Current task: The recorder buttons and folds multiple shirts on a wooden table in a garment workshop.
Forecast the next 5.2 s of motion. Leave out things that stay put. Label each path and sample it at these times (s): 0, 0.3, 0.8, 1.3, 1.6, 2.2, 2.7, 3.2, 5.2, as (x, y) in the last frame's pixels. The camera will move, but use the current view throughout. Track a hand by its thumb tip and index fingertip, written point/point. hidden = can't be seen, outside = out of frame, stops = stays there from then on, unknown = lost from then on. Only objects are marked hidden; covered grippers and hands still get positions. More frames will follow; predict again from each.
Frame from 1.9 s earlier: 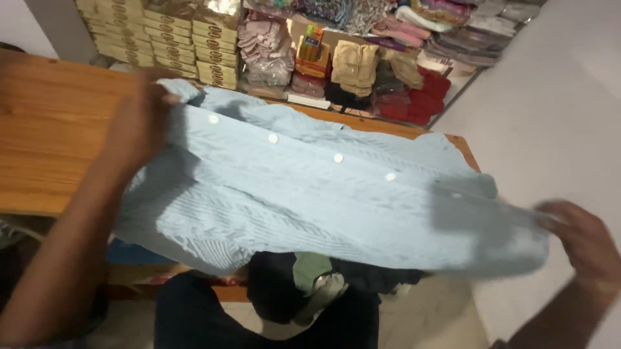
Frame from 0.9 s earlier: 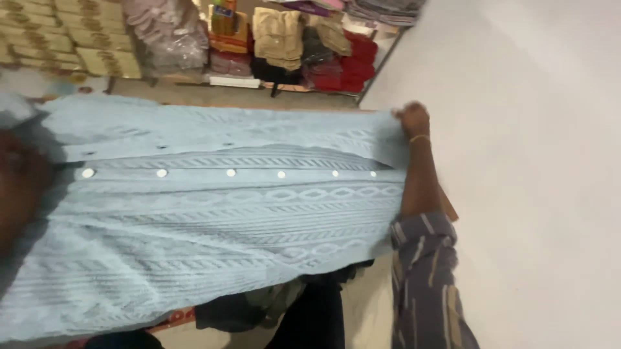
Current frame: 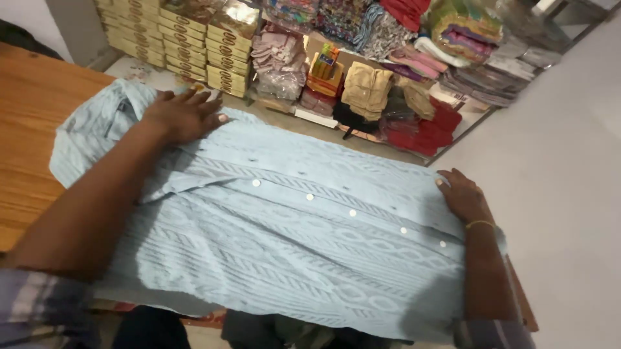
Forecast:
light blue knit button-up shirt: (291, 218) (295, 215) (293, 227) (293, 229) (290, 220) (288, 221) (295, 214) (295, 208) (273, 215)
left hand: (224, 119)/(219, 99) (220, 112)/(205, 108) (211, 174)/(221, 163) (228, 168)/(248, 144) (218, 85)/(221, 67) (225, 115)/(211, 77) (234, 126)/(229, 98) (197, 119)/(193, 91) unknown
right hand: (441, 180)/(442, 171) (444, 178)/(444, 170) (447, 178)/(447, 169) (447, 180)/(446, 171) (447, 182)/(446, 172) (446, 172)/(446, 166) (454, 180)/(469, 169) (465, 180)/(475, 170) (523, 184)/(518, 182)

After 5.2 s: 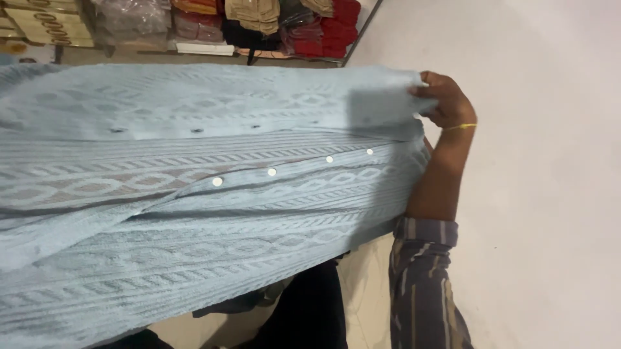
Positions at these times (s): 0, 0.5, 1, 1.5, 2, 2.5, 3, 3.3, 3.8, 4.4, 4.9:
light blue knit button-up shirt: (184, 184) (178, 175) (183, 171) (187, 167) (182, 169) (185, 173) (184, 175) (188, 174) (179, 178) (185, 179) (178, 187)
right hand: (420, 81)/(415, 80) (407, 113)/(412, 111) (336, 90)/(344, 73) (343, 87)/(346, 71) (349, 87)/(349, 78) (350, 90)/(352, 78) (352, 85)/(352, 77) (356, 94)/(355, 86) (154, 147)/(137, 106) (420, 115)/(409, 107) (429, 130)/(409, 115)

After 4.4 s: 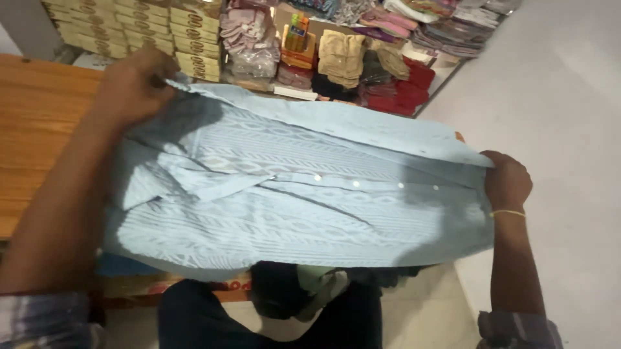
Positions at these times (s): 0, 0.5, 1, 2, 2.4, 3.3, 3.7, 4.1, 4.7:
light blue knit button-up shirt: (288, 182) (284, 187) (280, 188) (276, 178) (283, 188) (299, 187) (296, 184) (285, 187) (289, 191)
left hand: (175, 89)/(173, 73) (164, 139)/(161, 135) (176, 111)/(176, 98) (204, 114)/(192, 87) (177, 193)/(179, 156) (172, 118)/(165, 112) (189, 142)/(166, 129) (183, 148)/(163, 137) (205, 151)/(201, 149)
right hand: (489, 163)/(479, 155) (497, 178)/(478, 162) (484, 175)/(472, 151) (435, 145)/(435, 139) (441, 217)/(434, 207) (358, 175)/(353, 173) (375, 192)/(370, 183) (475, 210)/(478, 199) (519, 207)/(511, 192)

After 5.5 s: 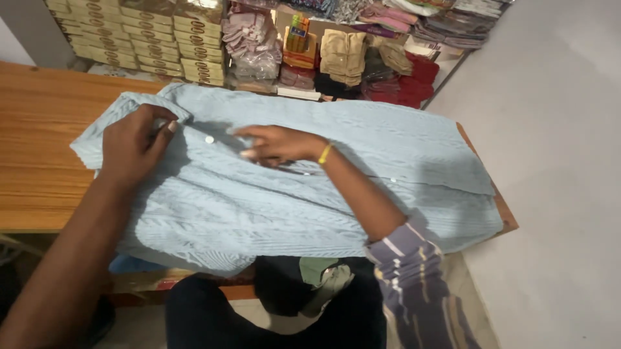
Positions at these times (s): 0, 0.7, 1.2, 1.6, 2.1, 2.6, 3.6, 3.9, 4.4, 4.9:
light blue knit button-up shirt: (283, 174) (295, 177) (289, 185) (279, 183) (293, 176) stops
left hand: (176, 126)/(171, 120) (168, 118)/(159, 121) (189, 143)/(179, 134) unknown
right hand: (245, 157)/(234, 141) (492, 226)/(495, 212) (497, 216)/(496, 218) (511, 205)/(508, 204) (487, 199)/(497, 192) (260, 123)/(259, 119) (201, 125)/(202, 128) (206, 114)/(199, 113) (184, 132)/(198, 127) (190, 130)/(192, 127)

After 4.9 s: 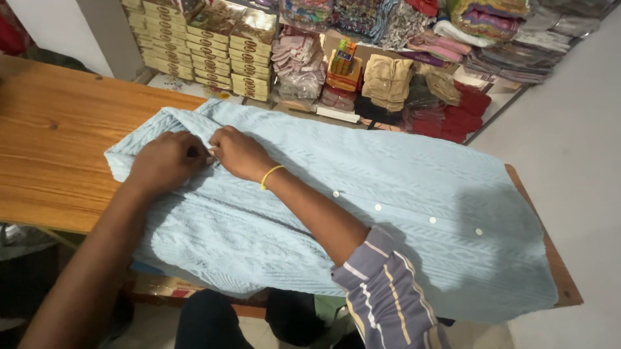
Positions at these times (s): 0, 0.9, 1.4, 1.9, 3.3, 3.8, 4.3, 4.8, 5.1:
light blue knit button-up shirt: (315, 202) (323, 202) (337, 203) (334, 201) (338, 199) (334, 200) (332, 199) stops
left hand: (208, 162)/(198, 156) (224, 140)/(207, 151) (214, 145)/(214, 159) (220, 140)/(215, 156) (217, 133)/(217, 149) (220, 143)/(218, 155) (214, 141)/(210, 147) stops
right hand: (212, 148)/(215, 145) (230, 140)/(222, 137) (230, 147)/(229, 147) (230, 139)/(228, 140) (227, 148)/(227, 142) (228, 150)/(233, 145) (226, 155)/(227, 144) (230, 147)/(227, 143) (230, 147)/(223, 139)

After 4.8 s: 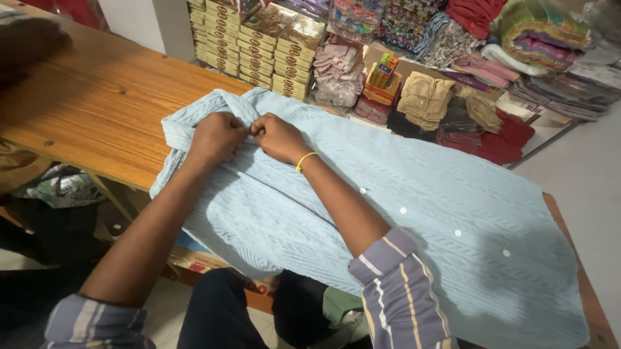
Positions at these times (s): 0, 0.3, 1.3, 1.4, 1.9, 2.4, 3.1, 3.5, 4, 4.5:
left hand: (245, 130)/(242, 135) (243, 127)/(240, 133) (245, 133)/(239, 127) (241, 131)/(232, 121) (267, 182)/(264, 163) (274, 185)/(272, 178) (283, 162)/(271, 160) (269, 149)/(264, 146) (273, 155)/(265, 157) (285, 146)/(273, 152)
right hand: (258, 138)/(256, 134) (257, 138)/(252, 130) (297, 165)/(292, 153) (295, 166)/(288, 152) (294, 175)/(290, 163) (304, 164)/(309, 158) (292, 151)/(295, 149) (289, 145)/(291, 144) (292, 151)/(291, 151) (287, 140)/(287, 140)

